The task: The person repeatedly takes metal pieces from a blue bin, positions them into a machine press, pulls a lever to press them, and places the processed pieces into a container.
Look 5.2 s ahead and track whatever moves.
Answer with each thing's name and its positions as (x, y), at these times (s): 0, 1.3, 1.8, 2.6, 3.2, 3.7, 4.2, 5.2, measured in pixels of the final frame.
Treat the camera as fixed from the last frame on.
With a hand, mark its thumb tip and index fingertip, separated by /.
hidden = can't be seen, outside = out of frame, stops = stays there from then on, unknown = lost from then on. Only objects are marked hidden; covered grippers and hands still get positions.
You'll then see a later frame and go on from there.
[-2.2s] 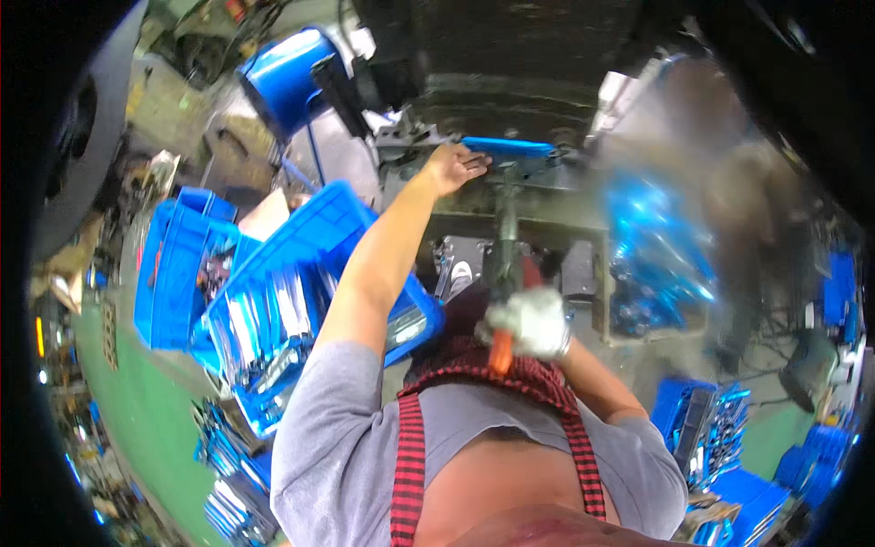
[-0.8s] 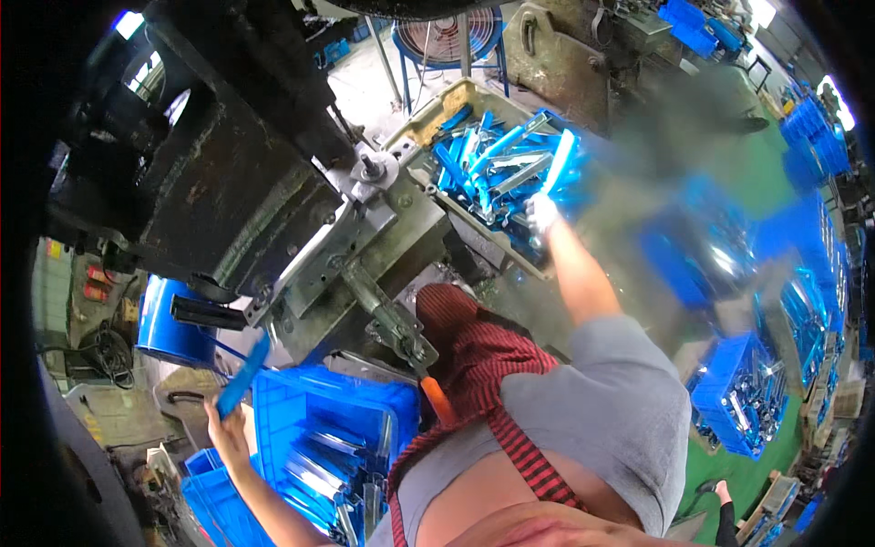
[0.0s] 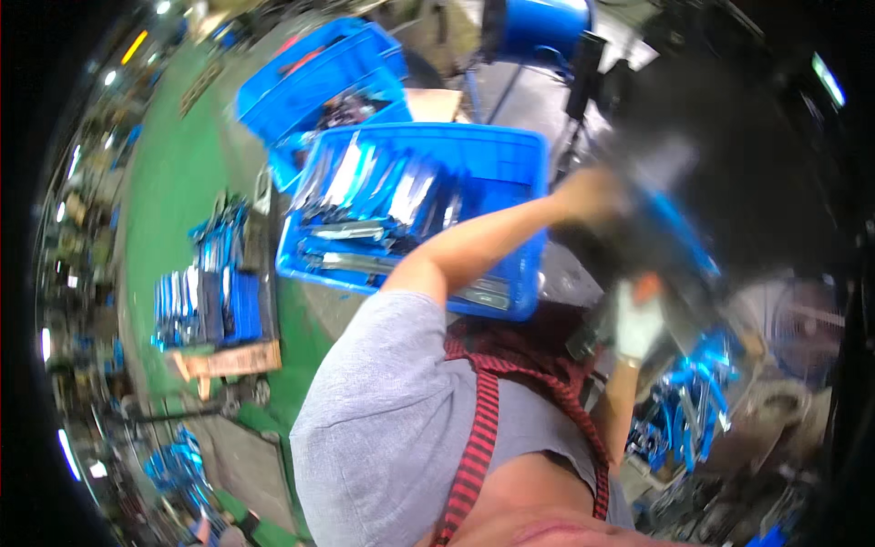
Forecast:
toggle clamp lever with orange handle: (645, 289) (549, 377) (536, 373) (631, 289) (552, 386) (552, 386) (633, 286) (529, 378)
blue-filmed metal strip: hidden (456, 168) (590, 174) (681, 232) (668, 231) hidden hidden hidden
blue-filmed metal strip: hidden hidden hidden hidden (535, 125) (657, 214) (676, 229) hidden
left hand: (612, 197)/(615, 182) (443, 154)/(459, 123) (560, 96)/(545, 112) (464, 169)/(451, 165) (509, 126)/(498, 108) (617, 179)/(615, 185) (511, 140)/(498, 141) (602, 164)/(596, 166)
right hand: (630, 281)/(644, 281) (686, 408)/(676, 398) (579, 357)/(587, 336) (615, 288)/(641, 280) (688, 273)/(696, 275) (671, 363)/(672, 355) (619, 283)/(640, 280) (671, 382)/(670, 381)

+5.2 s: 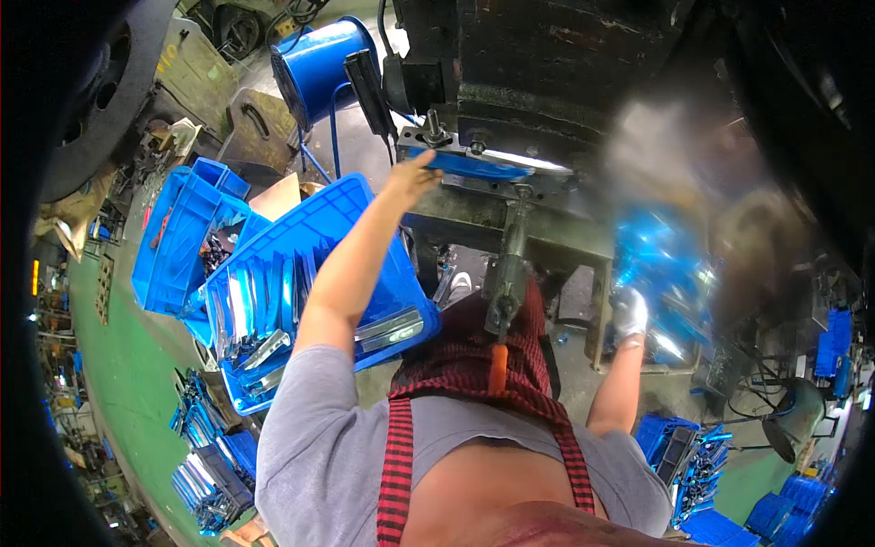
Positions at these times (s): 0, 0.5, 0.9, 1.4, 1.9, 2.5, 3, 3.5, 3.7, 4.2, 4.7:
toggle clamp lever with orange handle: (498, 369) (528, 237) (517, 238) (488, 366) (488, 366) (488, 366) (496, 361) (495, 230) (491, 276) (469, 349) (469, 349)
blue-filmed metal strip: (469, 165) (530, 164) (523, 163) (516, 162) (681, 334) hidden hidden hidden hidden hidden hidden
blue-filmed metal strip: hidden hidden hidden hidden (351, 286) (408, 167) (514, 167) (529, 173) (536, 176) (581, 208) hidden
blue-filmed metal strip: hidden hidden hidden hidden hidden hidden hidden hidden (352, 280) (333, 223) (376, 194)
left hand: (430, 155)/(429, 160) (422, 158)/(418, 156) (336, 251)/(325, 252) (329, 256)/(331, 242) (308, 272)/(315, 262) (338, 122)/(333, 109) (477, 164)/(483, 169) (323, 251)/(324, 237) (326, 248)/(327, 244) (267, 190)/(263, 162) (296, 157)/(299, 149)
right hand: (627, 289)/(625, 289) (506, 243)/(521, 233) (498, 243)/(517, 231) (574, 182)/(577, 179) (652, 312)/(649, 309) (512, 331)/(510, 306) (489, 338)/(490, 320) (490, 248)/(507, 240) (524, 241)/(496, 268) (609, 243)/(606, 244) (802, 414)/(806, 423)

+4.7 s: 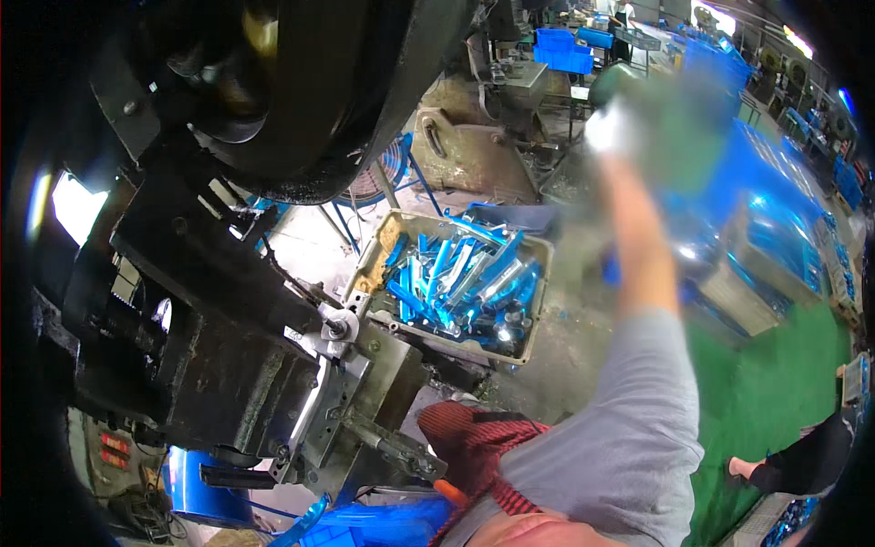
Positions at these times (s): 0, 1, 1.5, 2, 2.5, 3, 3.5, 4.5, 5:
toggle clamp lever with orange handle: (450, 491) (461, 498) (444, 497) (418, 480) (354, 448) (458, 497) stops
blue-filmed metal strip: (301, 524) (289, 489) (292, 464) (311, 395) (312, 401) (312, 401) (310, 399) (515, 285) hidden
left hand: outside/(263, 546) (271, 526)/(279, 519) (284, 494)/(293, 483) (303, 435)/(312, 425) outside outside outside/(353, 545) (362, 529)/(342, 537) (368, 537)/(348, 544)
right hand: (601, 116)/(612, 106) (453, 488)/(431, 488) (441, 499)/(419, 489) (409, 495)/(395, 480) (363, 461)/(365, 444) (353, 372)/(354, 360) (332, 355)/(333, 356) (476, 321)/(477, 326) (462, 272)/(457, 286)

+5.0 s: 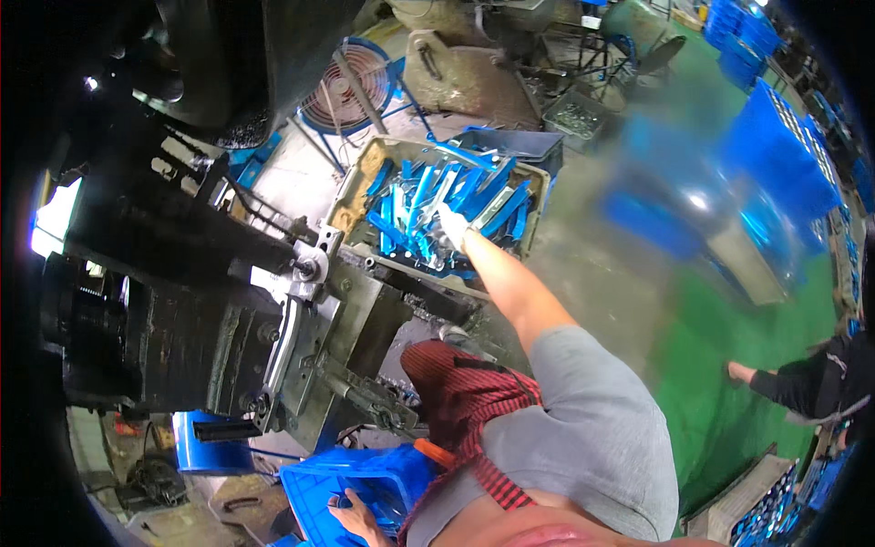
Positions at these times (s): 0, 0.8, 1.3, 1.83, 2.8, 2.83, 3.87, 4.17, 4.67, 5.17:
toggle clamp lever with orange handle: (435, 453) (435, 453) (435, 453) (435, 453) (401, 443) (400, 443) (380, 392) (393, 437) (393, 452) (400, 440)
blue-filmed metal strip: hidden hidden (353, 498) (355, 489) (367, 504) (368, 505) outside (374, 508) (375, 510) (373, 500)
left hand: (349, 490)/(332, 497) (398, 497)/(374, 491) (395, 488)/(372, 484) (369, 492)/(355, 505) (362, 475)/(349, 483) (361, 473)/(348, 481) outside (382, 533)/(374, 545) (380, 535)/outside (384, 529)/(378, 542)
right hand: (438, 209)/(433, 224) (450, 165)/(453, 158) (437, 142)/(445, 132) (387, 347)/(369, 353) (380, 433)/(380, 425) (379, 433)/(379, 424) (384, 388)/(373, 394) (384, 431)/(375, 421) (378, 445)/(372, 436) (386, 434)/(383, 424)

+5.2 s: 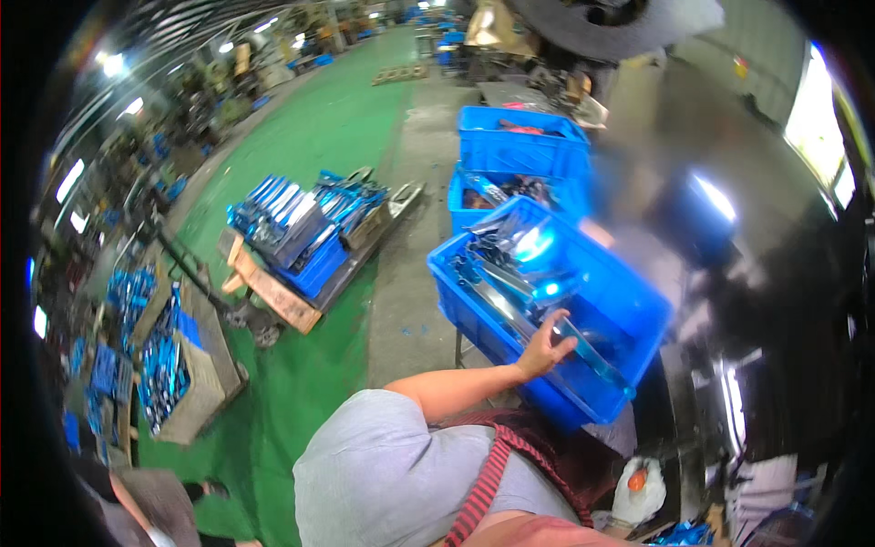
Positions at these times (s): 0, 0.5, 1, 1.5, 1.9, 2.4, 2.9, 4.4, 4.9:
toggle clamp lever with orange handle: (637, 480) (614, 447) (611, 436) (612, 435) (610, 429) (616, 435) (597, 459) (597, 469) (597, 469)
blue-filmed metal strip: (596, 360) (587, 341) (585, 330) (613, 325) (642, 334) (652, 318) (668, 325) (722, 408) outside
blue-filmed metal strip: hidden hidden hidden hidden hidden hidden hidden (600, 340) (689, 318)
left hand: (573, 342)/(565, 315) (563, 315)/(560, 305) (565, 295)/(561, 310) (595, 307)/(594, 330) (653, 286)/(649, 311) (662, 254)/(665, 272) (671, 272)/(673, 282) (594, 321)/(587, 317) (658, 254)/(661, 257)
right hand: (640, 459)/(645, 463) (619, 452)/(631, 456) (611, 443)/(625, 445) (614, 440)/(625, 443) (612, 436)/(625, 438) (615, 442)/(627, 444) (614, 456)/(621, 461) (707, 454)/(703, 448) (674, 532)/(673, 532)

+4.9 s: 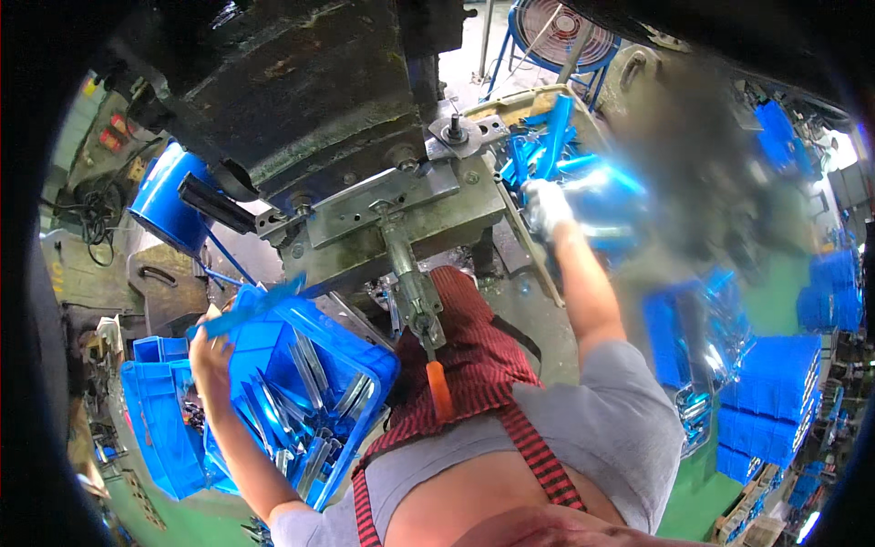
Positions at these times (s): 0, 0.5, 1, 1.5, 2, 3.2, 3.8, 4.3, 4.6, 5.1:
toggle clamp lever with orange handle: (439, 390) (456, 396) (377, 271) (434, 386) (434, 386) (434, 386) (434, 386) (457, 388) (389, 264) (458, 386)
blue-filmed metal strip: (249, 309) (355, 198) (360, 191) (367, 189) (561, 143) hidden hidden hidden hidden hidden
blue-filmed metal strip: hidden hidden (311, 359) (290, 333) (259, 288) (355, 199) (575, 184) hidden hidden hidden
blue-filmed metal strip: hidden hidden hidden hidden hidden (286, 374) (271, 256) (349, 196) (365, 185) (365, 185)
left hand: (201, 333)/(205, 317) (322, 211)/(333, 206) (311, 335)/(306, 345) (307, 334)/(306, 333) (216, 319)/(215, 301) (276, 360)/(279, 359) (229, 287)/(227, 274) (327, 214)/(337, 208) (267, 311)/(263, 316) (285, 355)/(284, 358)
right hand: (525, 192)/(524, 192) (444, 369)/(429, 367) (387, 271)/(391, 241) (422, 177)/(431, 161) (532, 161)/(520, 171) (429, 224)/(429, 252) (532, 169)/(534, 181) (440, 362)/(429, 366) (380, 272)/(388, 245) (416, 183)/(423, 172)

